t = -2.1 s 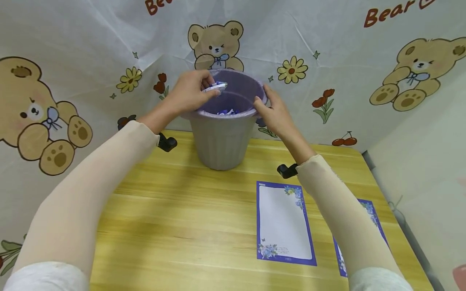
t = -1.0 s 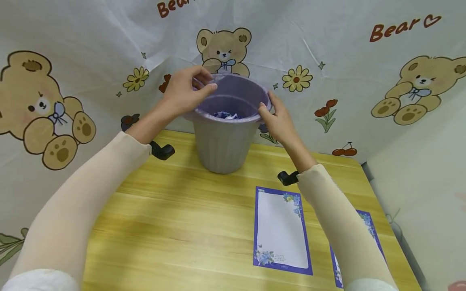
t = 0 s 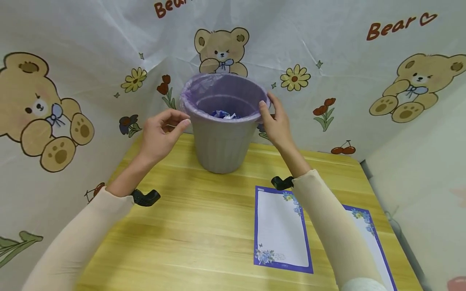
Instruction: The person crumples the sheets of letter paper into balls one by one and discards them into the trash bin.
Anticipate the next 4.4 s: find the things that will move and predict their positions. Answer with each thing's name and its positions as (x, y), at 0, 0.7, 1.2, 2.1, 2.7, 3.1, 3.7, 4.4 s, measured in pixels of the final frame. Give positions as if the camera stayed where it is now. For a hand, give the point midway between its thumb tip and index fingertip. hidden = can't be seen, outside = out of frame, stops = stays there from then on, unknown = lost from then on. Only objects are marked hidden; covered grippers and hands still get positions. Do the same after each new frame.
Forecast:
purple-bordered floral letter paper: (282, 228) (282, 228) (282, 228) (282, 227) (272, 229) (272, 229) (270, 236) (273, 226)
left hand: (190, 120) (210, 157) (237, 198) (257, 219) (257, 224) (257, 224) (255, 228) (254, 213)
right hand: (268, 96) (278, 128) (289, 178) (299, 223) (292, 228) (290, 231) (286, 240) (294, 224)

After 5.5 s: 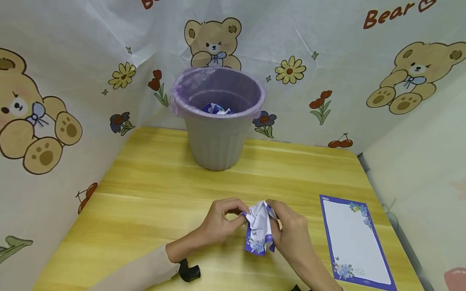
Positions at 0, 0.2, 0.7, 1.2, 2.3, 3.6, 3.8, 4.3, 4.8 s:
purple-bordered floral letter paper: (259, 227) (256, 219) (254, 215) (256, 216) (251, 209) (256, 211) (256, 210) (254, 207) (250, 215)
left hand: (252, 217) (255, 215) (251, 210) (252, 210) (253, 212) (248, 213) (249, 211) (246, 204) (251, 217)
right hand: (275, 209) (268, 212) (261, 214) (263, 215) (260, 209) (261, 211) (262, 212) (262, 211) (258, 220)

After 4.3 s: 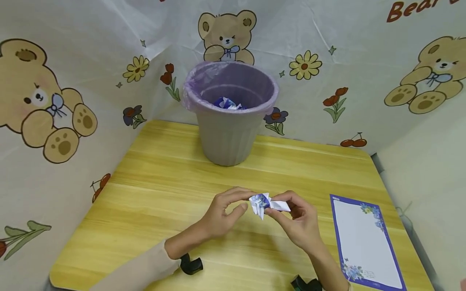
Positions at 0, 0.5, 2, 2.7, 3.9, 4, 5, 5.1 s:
purple-bordered floral letter paper: (265, 205) (261, 212) (254, 210) (248, 212) (249, 209) (249, 209) (237, 206) (236, 205)
left hand: (257, 201) (262, 215) (256, 210) (248, 208) (254, 214) (254, 214) (240, 211) (238, 210)
right hand: (272, 209) (268, 218) (264, 220) (262, 217) (260, 214) (261, 215) (263, 199) (266, 192)

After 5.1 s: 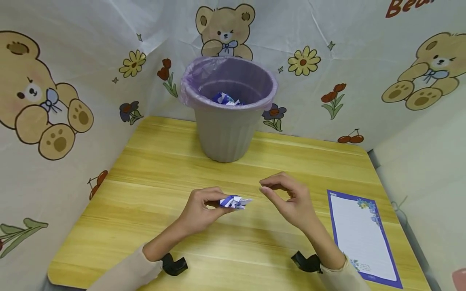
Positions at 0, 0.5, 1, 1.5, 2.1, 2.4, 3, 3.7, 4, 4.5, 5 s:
purple-bordered floral letter paper: (234, 202) (230, 200) (228, 200) (229, 203) (228, 204) (230, 208) (225, 208) (219, 191) (217, 172) (217, 143) (217, 123)
left hand: (237, 207) (232, 206) (230, 207) (232, 209) (231, 211) (233, 213) (228, 214) (220, 197) (217, 179) (216, 148) (215, 127)
right hand: (265, 189) (269, 163) (271, 143) (274, 123) (275, 101) (271, 90) stops

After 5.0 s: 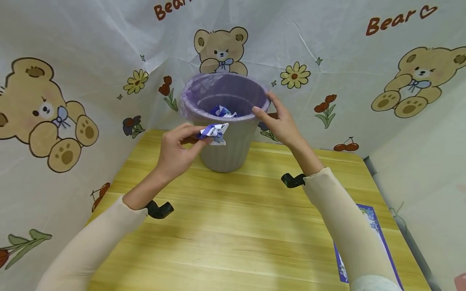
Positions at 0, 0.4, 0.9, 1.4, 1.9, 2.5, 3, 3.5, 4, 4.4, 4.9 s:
purple-bordered floral letter paper: (214, 133) (213, 117) (206, 97) (211, 84) (210, 81) hidden hidden hidden hidden hidden hidden
purple-bordered floral letter paper: (371, 227) (371, 227) (371, 227) (371, 227) (371, 227) (371, 227) (371, 227) (371, 227) (371, 227) (371, 227) (356, 239)
left hand: (212, 137) (210, 121) (205, 101) (210, 85) (210, 79) (207, 77) (197, 78) (185, 91) (184, 123) (193, 156) (197, 191)
right hand: (264, 100) (264, 100) (264, 100) (265, 100) (264, 100) (265, 100) (265, 100) (273, 112) (301, 167) (324, 210) (360, 240)

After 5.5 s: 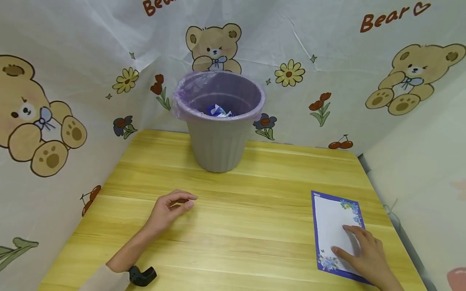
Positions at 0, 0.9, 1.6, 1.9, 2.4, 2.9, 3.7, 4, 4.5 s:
purple-bordered floral letter paper: (340, 235) (257, 222) (233, 225) (233, 226) (236, 224) (237, 226) (238, 228) (246, 222) (246, 218)
left hand: (195, 202) (212, 218) (218, 221) (217, 225) (219, 227) (220, 230) (218, 230) (218, 222) (223, 209)
right hand: (342, 238) (263, 234) (243, 236) (255, 229) (257, 227) (258, 233) (262, 231) (270, 224) (274, 213)

